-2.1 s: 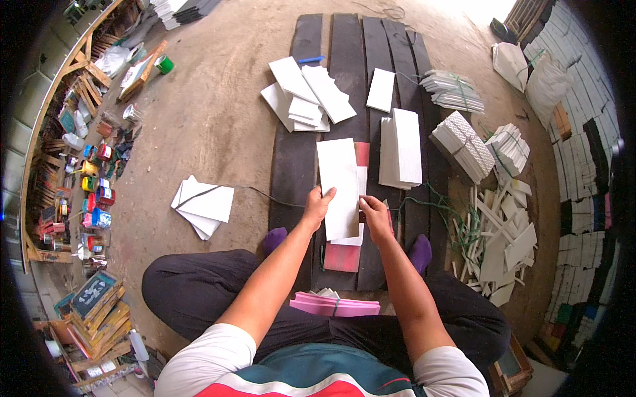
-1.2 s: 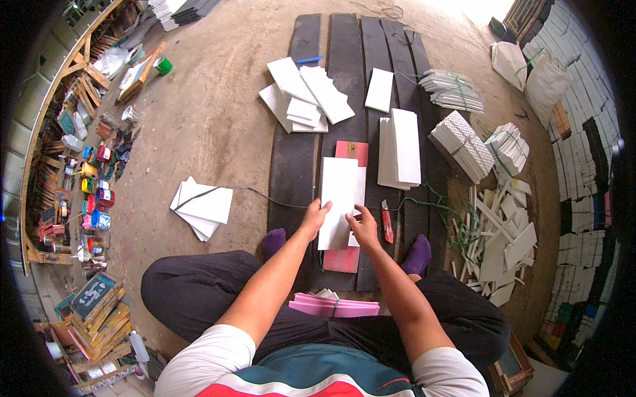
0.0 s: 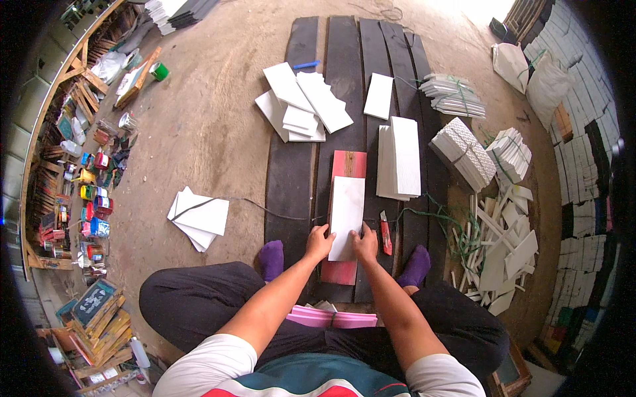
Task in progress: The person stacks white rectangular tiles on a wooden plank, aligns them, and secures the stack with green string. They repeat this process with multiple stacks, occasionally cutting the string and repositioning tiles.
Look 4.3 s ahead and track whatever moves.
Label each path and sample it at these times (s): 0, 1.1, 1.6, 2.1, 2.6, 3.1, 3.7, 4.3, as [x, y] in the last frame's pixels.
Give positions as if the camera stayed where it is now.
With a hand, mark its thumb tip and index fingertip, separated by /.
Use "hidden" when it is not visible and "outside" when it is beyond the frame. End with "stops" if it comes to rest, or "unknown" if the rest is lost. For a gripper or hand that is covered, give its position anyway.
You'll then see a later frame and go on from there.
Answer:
small stack of white foam sheets: [347, 218] [327, 206] [336, 206] [340, 208] [345, 204] [333, 186] [345, 191] [341, 184]
curved white foam sheet: hidden hidden [420, 151] [418, 154] [425, 157] [424, 164] stops
left hand: [335, 234]/[326, 223] [330, 211]/[326, 209] [338, 213]/[333, 211] [339, 215]/[336, 211] [344, 210]/[341, 203] [320, 196]/[325, 191] [337, 208]/[329, 198] [342, 203]/[330, 192]
right hand: [352, 232]/[364, 221] [365, 201]/[383, 186] [412, 180]/[426, 169] [396, 184]/[427, 175] [417, 202]/[424, 179] [339, 236]/[354, 200] [375, 212]/[361, 207] [345, 224]/[356, 200]

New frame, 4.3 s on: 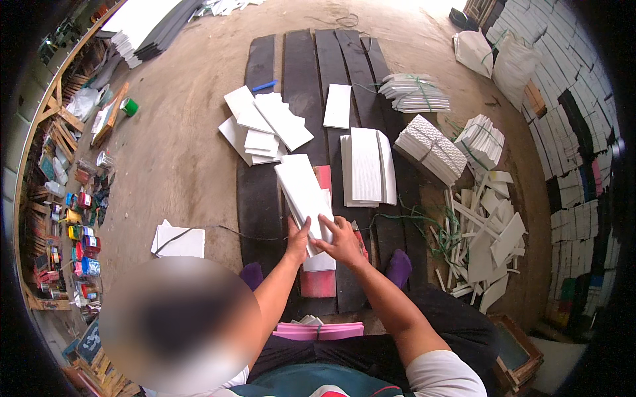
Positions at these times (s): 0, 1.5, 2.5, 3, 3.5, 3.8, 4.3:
small stack of white foam sheets: [304, 201] [316, 201] [429, 225] stops
tall stack of white foam sheets: [366, 167] [366, 167] [366, 167] [365, 157] [381, 152] stops
bundle of textured white sheets: [431, 150] [431, 150] [431, 150] [429, 148] [440, 134] [382, 149] [312, 210]
gray binding string: [434, 144] [434, 144] [434, 144] [432, 145] [447, 132] [393, 149] [308, 214]
left hand: [311, 219]/[300, 210] [317, 219]/[312, 207] [362, 220]/[356, 187] [362, 203]/[357, 171] [375, 192]/[363, 167] [343, 166]/[335, 164] [306, 222]/[300, 218]
right hand: [316, 239]/[324, 215] [336, 218]/[350, 204] [429, 195]/[449, 181] [431, 174]/[443, 140] [442, 163]/[459, 135] [395, 182]/[404, 142] [314, 230]/[322, 201]

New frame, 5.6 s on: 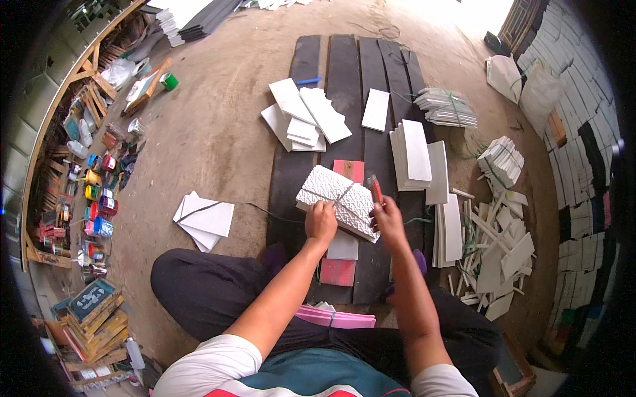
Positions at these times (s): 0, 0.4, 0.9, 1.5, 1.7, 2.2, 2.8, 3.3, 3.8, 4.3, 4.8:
red utility knife: [377, 193] [351, 205] [359, 202] [350, 206] [348, 209] [346, 212] [345, 211] [346, 211] [404, 198] [395, 234] [411, 217]
left hand: [335, 208]/[332, 206] [332, 207]/[331, 205] [335, 199]/[331, 200] [333, 203]/[328, 200] [333, 203]/[328, 202] [333, 203]/[329, 202] [333, 203]/[330, 202] [334, 204]/[331, 203] [326, 224]/[322, 219] [334, 206]/[330, 197] [334, 199]/[332, 194]
right hand: [376, 205]/[374, 200] [355, 221]/[356, 210] [356, 217]/[358, 209] [355, 222]/[356, 205] [353, 225]/[355, 209] [352, 226]/[352, 211] [353, 227]/[351, 210] [352, 227]/[351, 210] [402, 206]/[402, 208] [394, 240]/[395, 242] [405, 225]/[404, 228]

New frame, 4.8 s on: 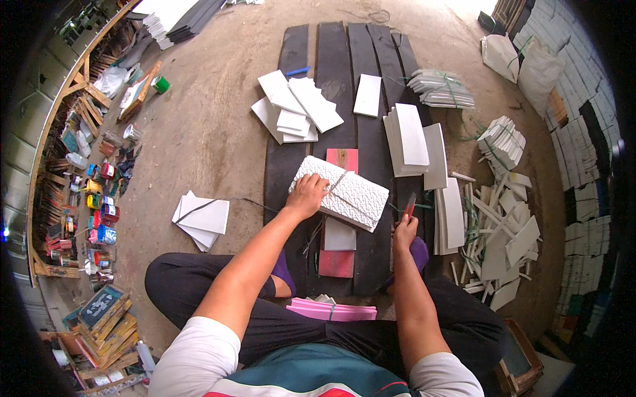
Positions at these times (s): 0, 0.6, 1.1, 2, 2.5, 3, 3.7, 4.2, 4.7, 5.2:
red utility knife: [409, 207] [405, 209] [388, 186] [403, 154] [435, 53] [385, 142] [373, 165] [366, 177] [371, 183] [365, 168]
gray binding string: [331, 190] [334, 188] [339, 196] [344, 177] [372, 153] [202, 144] [220, 163] stops
flat white foam sheet: [264, 117] [264, 117] [264, 117] [264, 117] [264, 117] [264, 117] [264, 117] [264, 117] [266, 114] [261, 157]
left hand: [329, 194]/[326, 188] [328, 191]/[326, 191] [344, 197]/[329, 200] [334, 184]/[320, 188] [365, 186]/[371, 189] [164, 123]/[175, 124] [202, 130]/[185, 124] [279, 145]/[281, 151] [275, 138]/[277, 142] [267, 184]/[268, 185]
right hand: [406, 215]/[405, 218] [403, 215]/[401, 218] [382, 193]/[386, 194] [400, 168]/[406, 165] [429, 72]/[416, 75] [378, 150]/[376, 152] [368, 175]/[368, 176] [360, 186]/[364, 183] [361, 190]/[365, 186] [358, 180]/[362, 177]

